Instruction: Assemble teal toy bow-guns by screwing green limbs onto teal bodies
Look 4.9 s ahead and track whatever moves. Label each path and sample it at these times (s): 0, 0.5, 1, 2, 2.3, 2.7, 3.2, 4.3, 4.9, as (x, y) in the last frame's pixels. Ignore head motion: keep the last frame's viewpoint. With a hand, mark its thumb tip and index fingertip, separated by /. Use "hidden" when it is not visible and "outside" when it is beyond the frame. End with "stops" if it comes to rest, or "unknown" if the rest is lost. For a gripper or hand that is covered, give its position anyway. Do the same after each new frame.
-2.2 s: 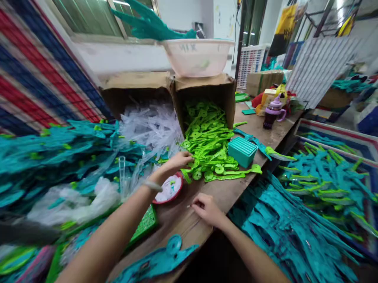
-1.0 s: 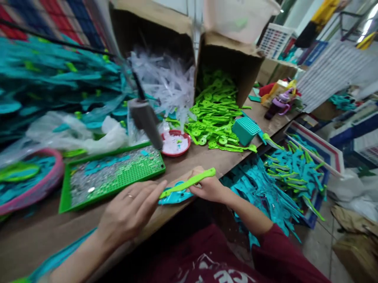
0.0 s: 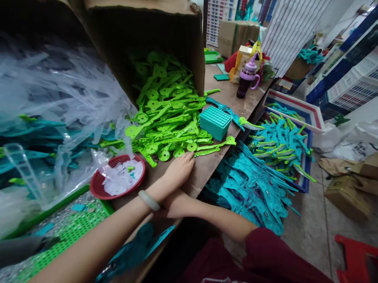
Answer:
teal bow-gun body: (115, 264) (115, 264) (115, 264) (115, 264) (115, 264) outside outside outside outside
left hand: (191, 164)/(197, 162) (185, 165)/(188, 168) outside/(122, 282) outside outside outside outside outside outside
right hand: (153, 212)/(147, 204) (151, 212)/(151, 210) (134, 238)/(145, 235) outside outside outside outside outside outside

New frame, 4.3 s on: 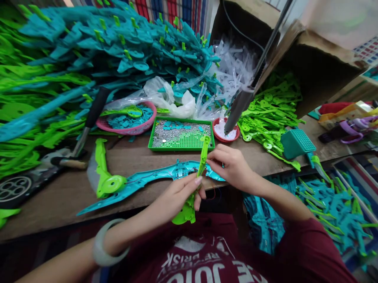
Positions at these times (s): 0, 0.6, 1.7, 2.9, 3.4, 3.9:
green plastic limb half: (200, 173) (196, 182) (202, 189) (208, 187) (208, 189) (211, 188)
left hand: (205, 180)/(205, 197) (208, 176)/(204, 190) (210, 184)/(209, 197) (215, 184)/(217, 199) stops
right hand: (207, 161)/(208, 166) (206, 171)/(204, 170) (211, 176)/(209, 179) (214, 178)/(209, 178) (214, 175)/(211, 177) (218, 175)/(215, 175)

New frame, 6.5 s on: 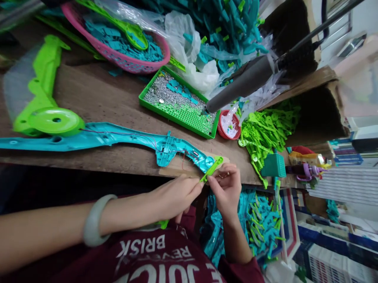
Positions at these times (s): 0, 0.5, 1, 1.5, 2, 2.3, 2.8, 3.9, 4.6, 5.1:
green plastic limb half: (198, 185) (201, 187) (205, 185) (275, 152) (224, 163) (223, 165) (225, 162) (222, 161) stops
left hand: (202, 186)/(192, 202) (210, 184)/(200, 199) unknown
right hand: (209, 176)/(219, 173) (215, 175)/(211, 172) (226, 169)/(217, 166) (285, 161)/(279, 156) (237, 154)/(234, 156) (235, 155)/(233, 157) (225, 170)/(222, 168) (216, 164)/(216, 166) (216, 162)/(212, 163) (204, 169)/(202, 169)

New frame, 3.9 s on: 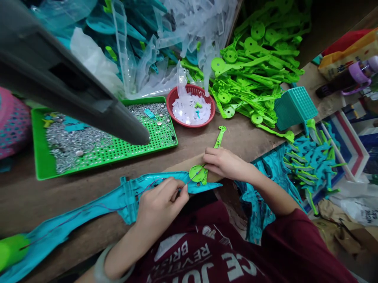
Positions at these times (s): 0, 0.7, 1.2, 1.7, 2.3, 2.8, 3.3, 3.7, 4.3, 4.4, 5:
teal bow-gun body: (121, 200) (121, 200) (115, 201) (117, 205) (117, 204) (116, 206) (121, 210) (120, 205) (112, 202) (111, 204) (111, 206)
left hand: (184, 184)/(183, 193) (177, 178)/(175, 184) (178, 176)/(175, 182) (173, 180)/(174, 186) (173, 177)/(172, 182) (174, 176)/(173, 178) (172, 178)/(172, 181) (174, 178)/(174, 180) (174, 184)/(173, 181) (174, 182)/(170, 185) (168, 198)/(156, 211)
right hand: (205, 166)/(206, 167) (203, 163)/(202, 166) (191, 183)/(193, 181) (191, 188)/(192, 181) (186, 187)/(182, 178) (182, 183)/(182, 183) (190, 179)/(191, 180) (191, 177)/(193, 180) (199, 177)/(195, 179) (198, 178)/(196, 180) (198, 180)/(198, 182)

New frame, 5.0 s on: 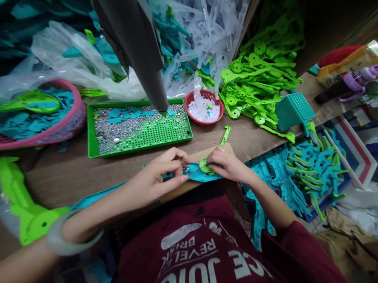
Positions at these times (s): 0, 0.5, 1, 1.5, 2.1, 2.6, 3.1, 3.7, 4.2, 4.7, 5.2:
teal bow-gun body: (139, 182) (139, 182) (139, 182) (139, 182) (140, 175) (142, 174) (143, 173) (147, 181) (145, 180) (147, 182) (150, 168)
left hand: (188, 173)/(177, 184) (194, 172)/(192, 174) (196, 169)/(193, 173) (198, 171)/(194, 173) (193, 164)/(189, 168) (192, 165)/(190, 170) (190, 165)/(187, 170) (186, 167)/(183, 172) unknown
right hand: (209, 166)/(208, 169) (209, 164)/(202, 164) (210, 158)/(209, 160) (209, 154)/(210, 157) (210, 165)/(207, 165) (200, 168)/(200, 170) (201, 170)/(200, 170) (198, 170)/(200, 171) (197, 172)/(192, 169) (197, 172)/(192, 170) (212, 125)/(206, 126)

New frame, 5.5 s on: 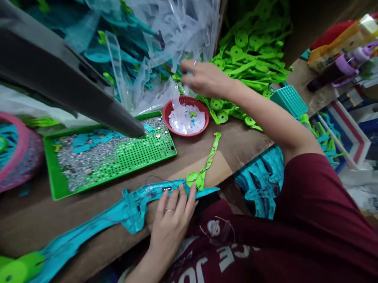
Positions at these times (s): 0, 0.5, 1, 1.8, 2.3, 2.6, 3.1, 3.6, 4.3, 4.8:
green plastic limb half: (206, 166) (210, 160) (212, 155) (209, 163) (209, 163) (208, 164) (210, 164) (208, 161) (212, 177) (212, 177)
translucent plastic blade insert: hidden (255, 147) (217, 175) (239, 152) (214, 166) (211, 166) (213, 167) (215, 163) (218, 180) (218, 180)
green plastic limb cover: hidden hidden hidden hidden hidden hidden hidden hidden (240, 86) (218, 149)
left hand: (190, 202)/(196, 184) (213, 184)/(205, 167) (202, 173)/(207, 161) (208, 196)/(209, 164) (201, 198)/(208, 166) (200, 196)/(208, 165) (199, 194)/(207, 167) (198, 192)/(208, 166) (191, 172)/(186, 138) (205, 179)/(186, 151)
right hand: (185, 77)/(194, 81) (245, 148)/(246, 148) (222, 159)/(210, 161) (231, 153)/(230, 152) (210, 165)/(215, 161) (209, 166)/(214, 163) (210, 167)/(210, 153) (213, 161)/(216, 145) (308, 65)/(289, 63) (203, 187)/(200, 162)

